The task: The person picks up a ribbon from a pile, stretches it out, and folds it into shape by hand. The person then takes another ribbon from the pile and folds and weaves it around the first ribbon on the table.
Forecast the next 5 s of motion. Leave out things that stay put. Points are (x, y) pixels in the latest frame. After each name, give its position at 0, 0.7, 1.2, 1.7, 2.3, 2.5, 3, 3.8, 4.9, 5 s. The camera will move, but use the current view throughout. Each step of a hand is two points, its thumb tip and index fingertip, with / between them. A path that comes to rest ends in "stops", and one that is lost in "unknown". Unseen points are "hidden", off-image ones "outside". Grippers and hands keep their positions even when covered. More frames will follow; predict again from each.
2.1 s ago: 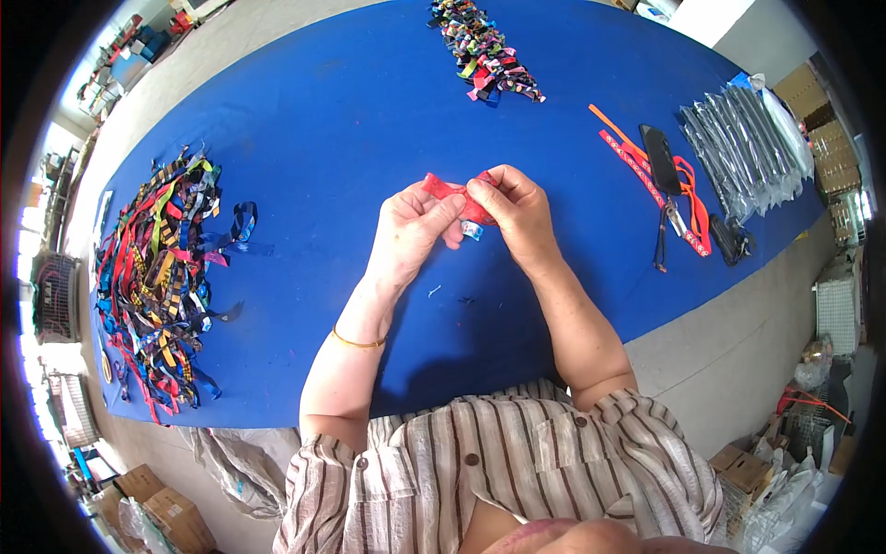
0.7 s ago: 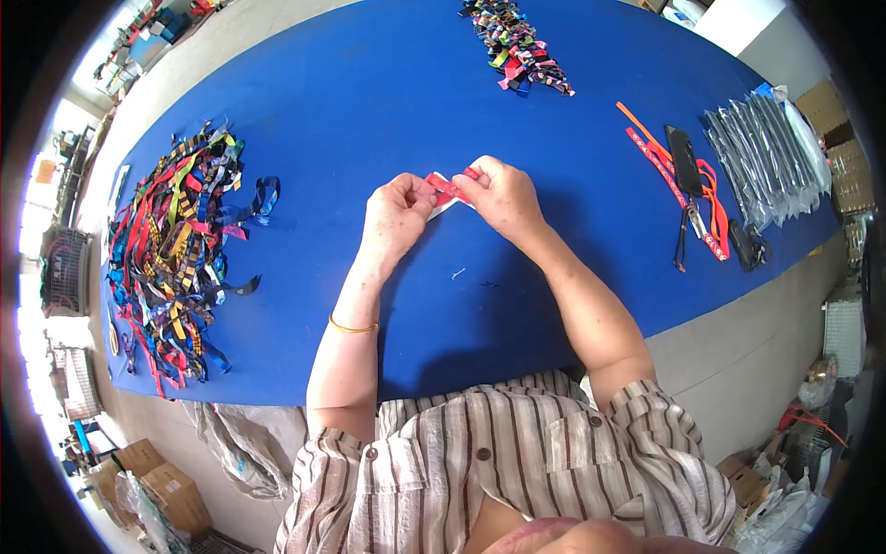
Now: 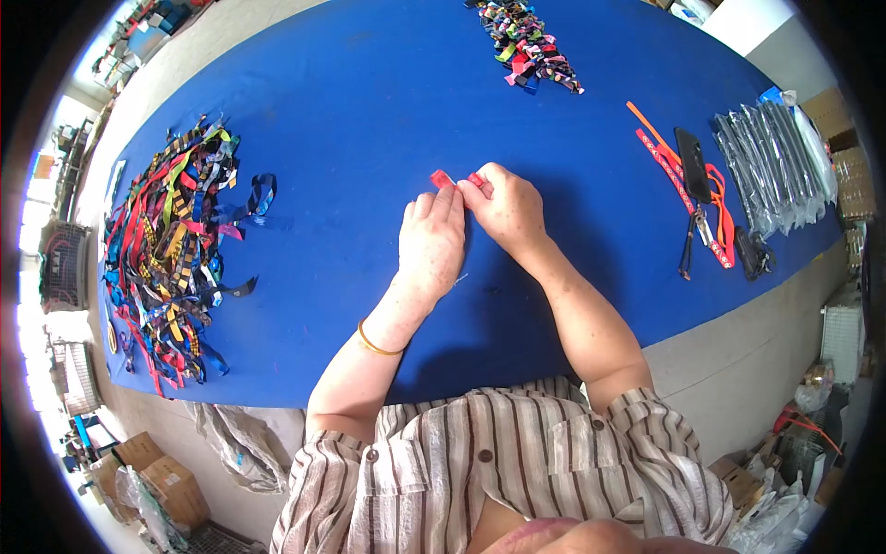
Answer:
right hand: (465, 185)/(481, 187) (480, 185)/(493, 189) (482, 186)/(497, 190) (484, 187)/(497, 190) (485, 187)/(498, 190) (485, 187)/(498, 190) (473, 183)/(501, 177) (472, 187)/(500, 176) (491, 221)/(502, 218) (491, 212)/(503, 209)

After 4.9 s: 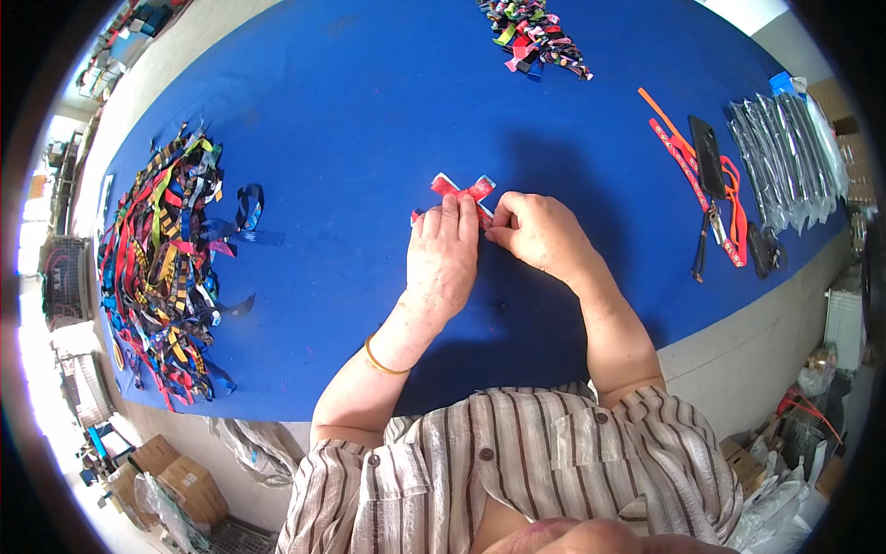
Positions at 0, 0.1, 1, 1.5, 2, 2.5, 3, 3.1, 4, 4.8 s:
right hand: (495, 231)/(508, 227) (495, 221)/(508, 217) (489, 188)/(505, 194) (483, 189)/(505, 194) (484, 186)/(506, 193) (475, 195)/(503, 191) stops

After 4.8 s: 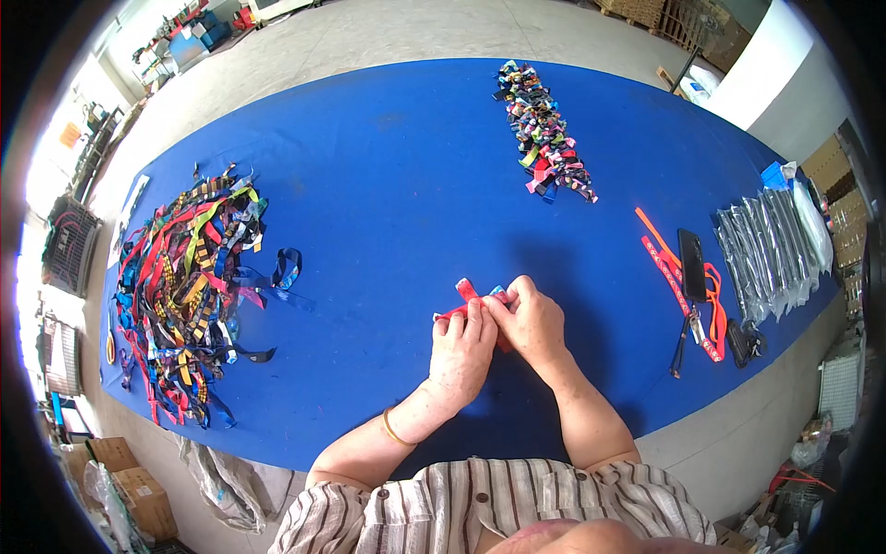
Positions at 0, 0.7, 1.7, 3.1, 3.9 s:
left hand: (480, 340)/(484, 307) (480, 340)/(481, 308) (484, 341)/(481, 307) (501, 372)/(500, 364) (499, 382)/(495, 380)
right hand: (489, 299)/(514, 300) (486, 299)/(510, 301) (485, 297)/(509, 302) (520, 279)/(517, 295) (522, 278)/(516, 293)

